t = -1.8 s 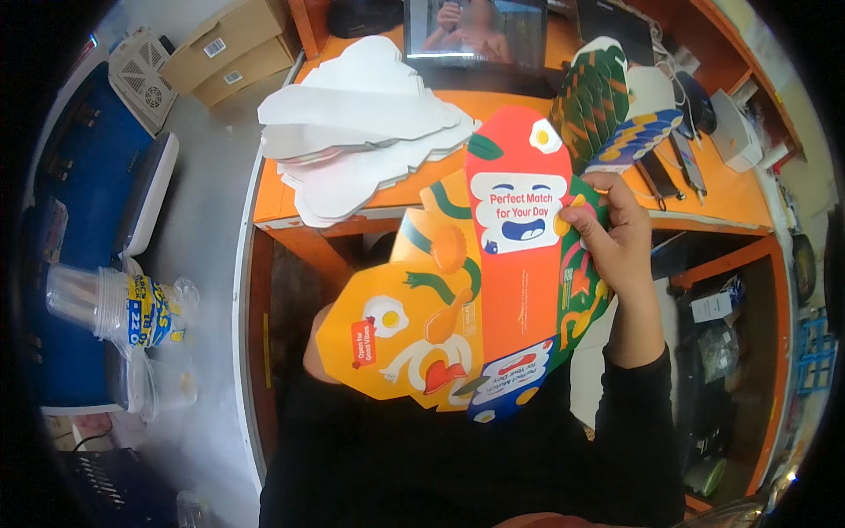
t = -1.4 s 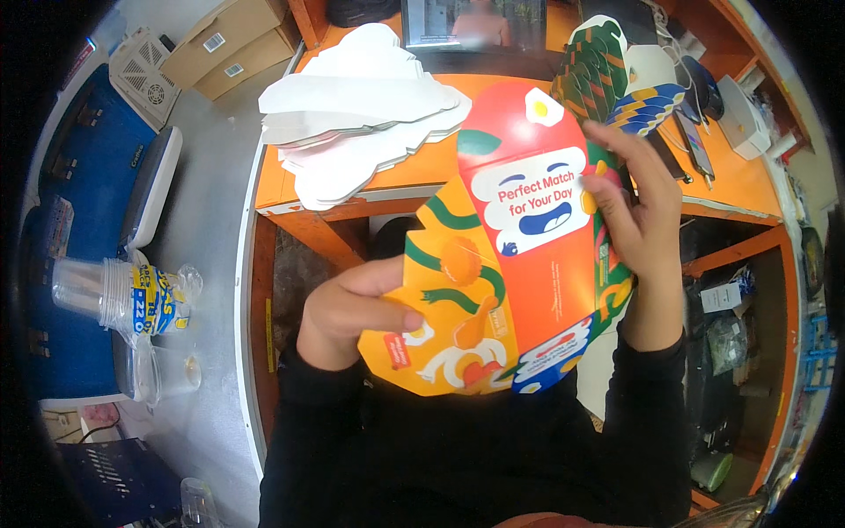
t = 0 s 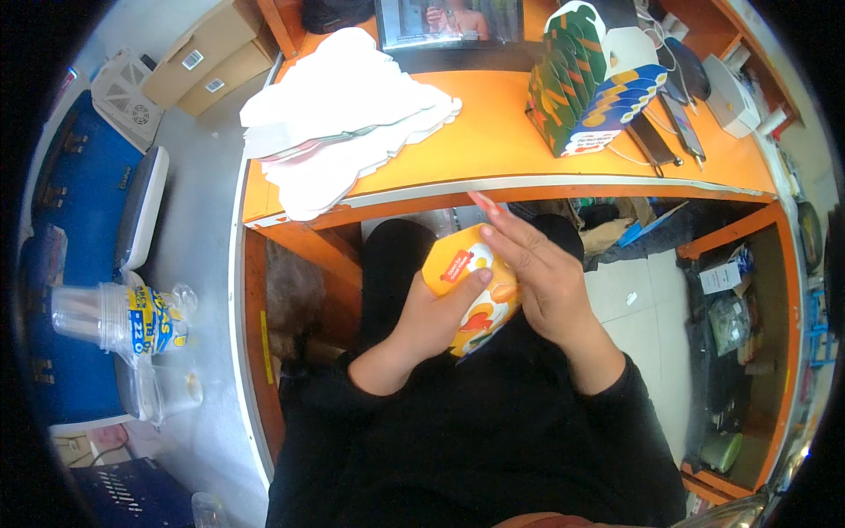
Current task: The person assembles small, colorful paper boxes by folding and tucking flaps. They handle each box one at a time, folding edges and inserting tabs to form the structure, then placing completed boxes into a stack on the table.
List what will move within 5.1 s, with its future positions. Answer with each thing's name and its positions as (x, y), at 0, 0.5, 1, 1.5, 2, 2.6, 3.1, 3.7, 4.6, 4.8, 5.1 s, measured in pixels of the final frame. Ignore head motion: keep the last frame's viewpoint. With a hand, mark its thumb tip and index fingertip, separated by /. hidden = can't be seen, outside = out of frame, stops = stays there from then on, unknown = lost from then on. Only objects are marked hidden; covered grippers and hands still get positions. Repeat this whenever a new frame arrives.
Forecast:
colorful printed paper box: (478, 288) (491, 307) (503, 306) (516, 304) (544, 252) (525, 319) (524, 287) (510, 277) (528, 311) (520, 314) (503, 312)
left hand: (488, 276)/(483, 243) (497, 285)/(496, 270) (495, 280)/(508, 269) (524, 285)/(530, 278) (529, 333)/(537, 292) (448, 245)/(533, 267) (519, 285)/(514, 248) (540, 301)/(546, 271) (512, 367)/(541, 312) (514, 352)/(534, 320) (509, 349)/(521, 334)
right hand: (513, 254)/(490, 225) (515, 271)/(510, 242) (534, 275)/(521, 245) (554, 287)/(541, 266) (525, 336)/(545, 271) (568, 375)/(553, 358) (568, 336)/(582, 320) (552, 317)/(568, 298) (547, 317)/(558, 254) (529, 316)/(550, 256) (538, 327)/(525, 317)

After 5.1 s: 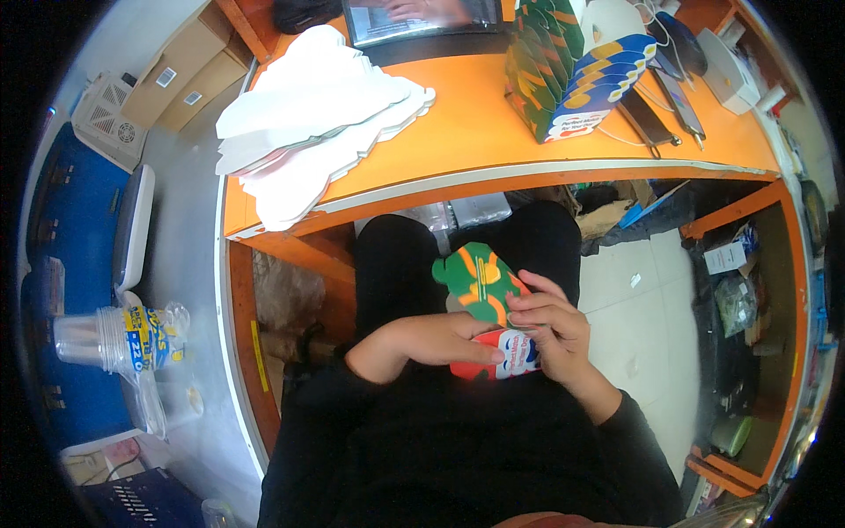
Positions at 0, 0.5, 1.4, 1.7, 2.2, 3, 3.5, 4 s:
colorful printed paper box: (491, 310) (490, 279) (486, 294) (502, 348) (493, 331) (494, 334) (501, 308) (528, 250)
left hand: (499, 348)/(514, 331) (483, 275)/(496, 267) (490, 299)/(496, 271) (499, 350)/(518, 334) (501, 330)/(506, 316) (498, 326)/(507, 315) (501, 275)/(512, 292) (497, 376)/(426, 192)
right hand: (527, 327)/(513, 316) (520, 308)/(537, 299) (501, 337)/(526, 265) (500, 318)/(497, 269) (520, 303)/(504, 276) (525, 318)/(505, 288) (503, 330)/(515, 254) (525, 344)/(574, 209)

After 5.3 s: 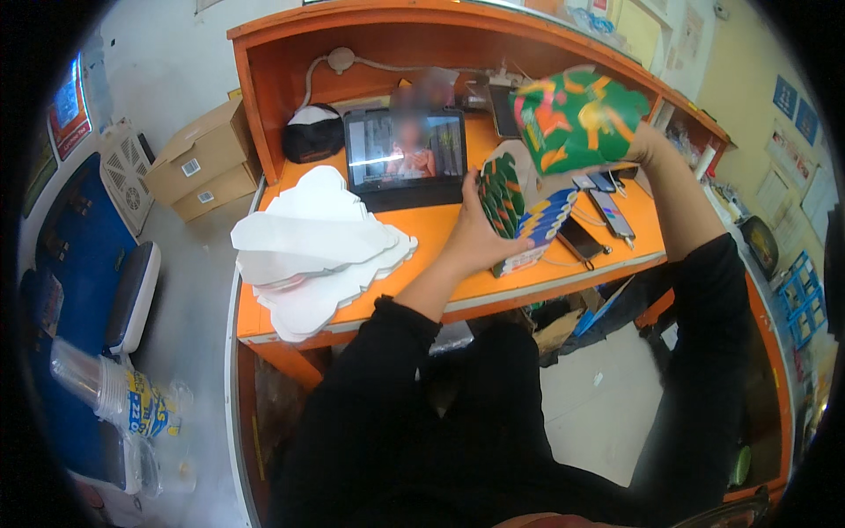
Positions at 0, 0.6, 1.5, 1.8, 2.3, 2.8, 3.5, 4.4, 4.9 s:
colorful printed paper box: (576, 123) (534, 173) (530, 166) stops
colorful printed paper box: (317, 238) (317, 238) (300, 238) (303, 235) (382, 299) (478, 391) (476, 425) (472, 432) (476, 435)
left hand: (531, 243)/(475, 169) (535, 254)/(482, 181) (498, 356)/(500, 331) (441, 394)/(450, 379) (328, 359)/(364, 349) (419, 439)/(446, 405) (459, 406)/(486, 405) (472, 410)/(475, 405) (478, 415)/(483, 407)
right hand: (573, 149)/(558, 119) (547, 223)/(552, 207) (313, 261)/(310, 233) (308, 274)/(315, 263) (417, 237)/(412, 229) (505, 321)/(508, 300) (481, 409)/(474, 389) (474, 398)/(467, 376) (480, 406)/(472, 381)

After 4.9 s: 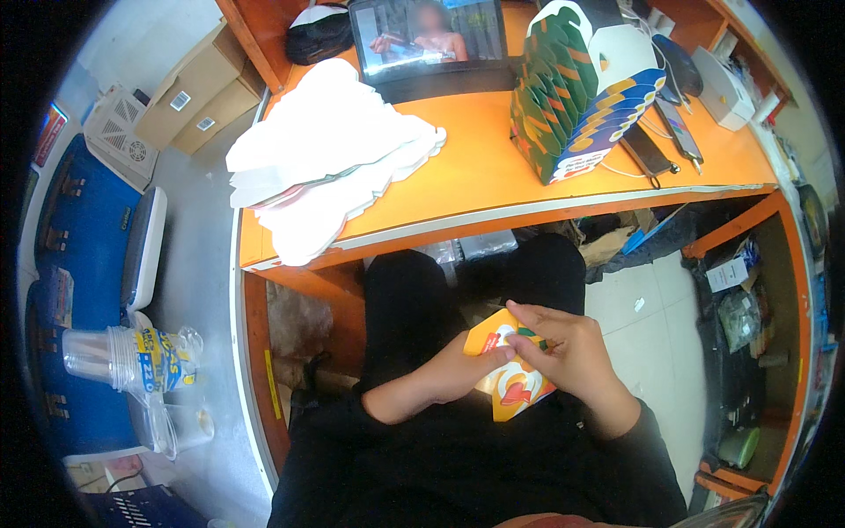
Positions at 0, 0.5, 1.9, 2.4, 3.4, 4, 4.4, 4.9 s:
colorful printed paper box: (510, 366) (515, 365) (527, 327) (517, 330) (512, 331) (521, 344) (518, 349) (505, 332)
left hand: (514, 348)/(521, 337) (520, 347)/(523, 339) (510, 377)/(537, 341) (508, 321)/(517, 298) (514, 330)/(532, 312) (498, 373)/(526, 348) (507, 395)/(525, 382) (496, 317)/(510, 313)
right hand: (518, 340)/(511, 308) (531, 334)/(526, 305) (526, 365)/(527, 325) (543, 386)/(563, 362) (561, 358)/(569, 296) (532, 356)/(551, 289) (527, 357)/(525, 322) (546, 356)/(548, 354)

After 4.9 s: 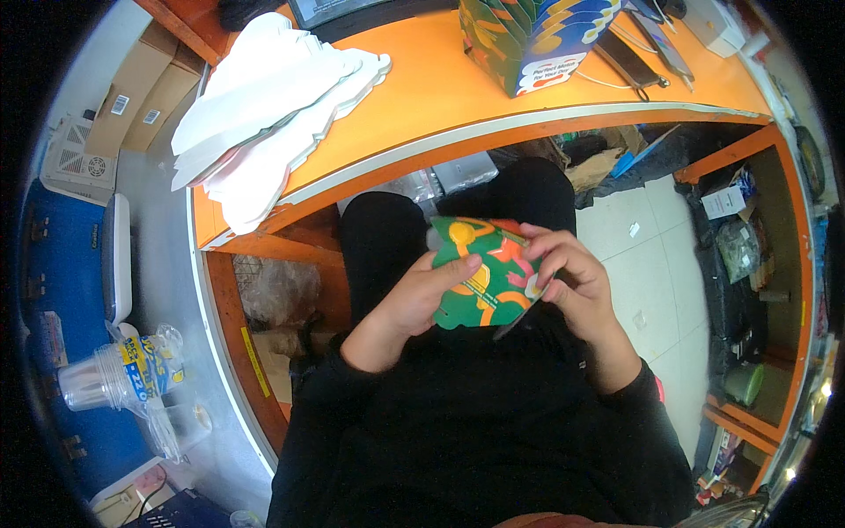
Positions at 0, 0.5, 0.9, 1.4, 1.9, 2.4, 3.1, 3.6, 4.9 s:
colorful printed paper box: (486, 271) (479, 253) (473, 272) (487, 311) (491, 306) (493, 300) (490, 273) (522, 232) hidden
left hand: (472, 255)/(491, 248) (479, 260)/(496, 244) (479, 279)/(481, 248) (478, 314)/(502, 303) (505, 319)/(512, 293) (501, 311)/(506, 291) (494, 254)/(501, 252) (511, 376)/(417, 171) (585, 53)/outside
right hand: (535, 296)/(538, 293) (512, 292)/(536, 271) (493, 317)/(508, 233) (501, 297)/(479, 273) (514, 292)/(490, 261) (512, 285)/(497, 254) (498, 291)/(497, 221) (560, 335)/(566, 160) unknown

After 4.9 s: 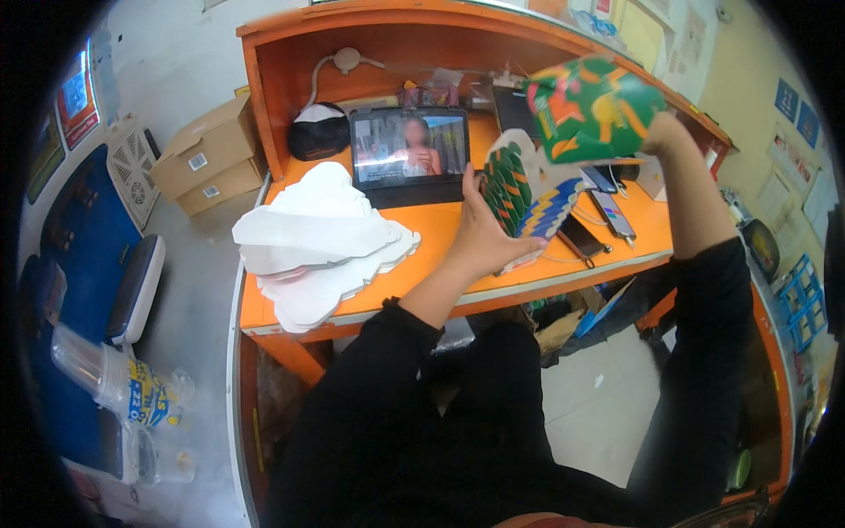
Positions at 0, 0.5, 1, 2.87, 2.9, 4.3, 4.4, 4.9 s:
colorful printed paper box: (591, 110) (579, 153) (570, 149) (517, 161) (517, 161) hidden hidden hidden
colorful printed paper box: (317, 231) (317, 231) (317, 231) (348, 297) (373, 310) (488, 383) (488, 386) (486, 377)
left hand: (540, 242)/(473, 169) (541, 239)/(499, 185) (538, 235)/(495, 185) (245, 315)/(239, 292) (263, 333)/(257, 308) (376, 361)/(482, 367) (451, 415)/(492, 377) (376, 349)/(481, 358)
right hand: (590, 150)/(584, 132) (577, 143)/(580, 126) (564, 139)/(568, 125) (541, 362)/(503, 325) (538, 361)/(507, 322) (523, 389)/(503, 377) (526, 367)/(506, 353) (521, 396)/(507, 390)

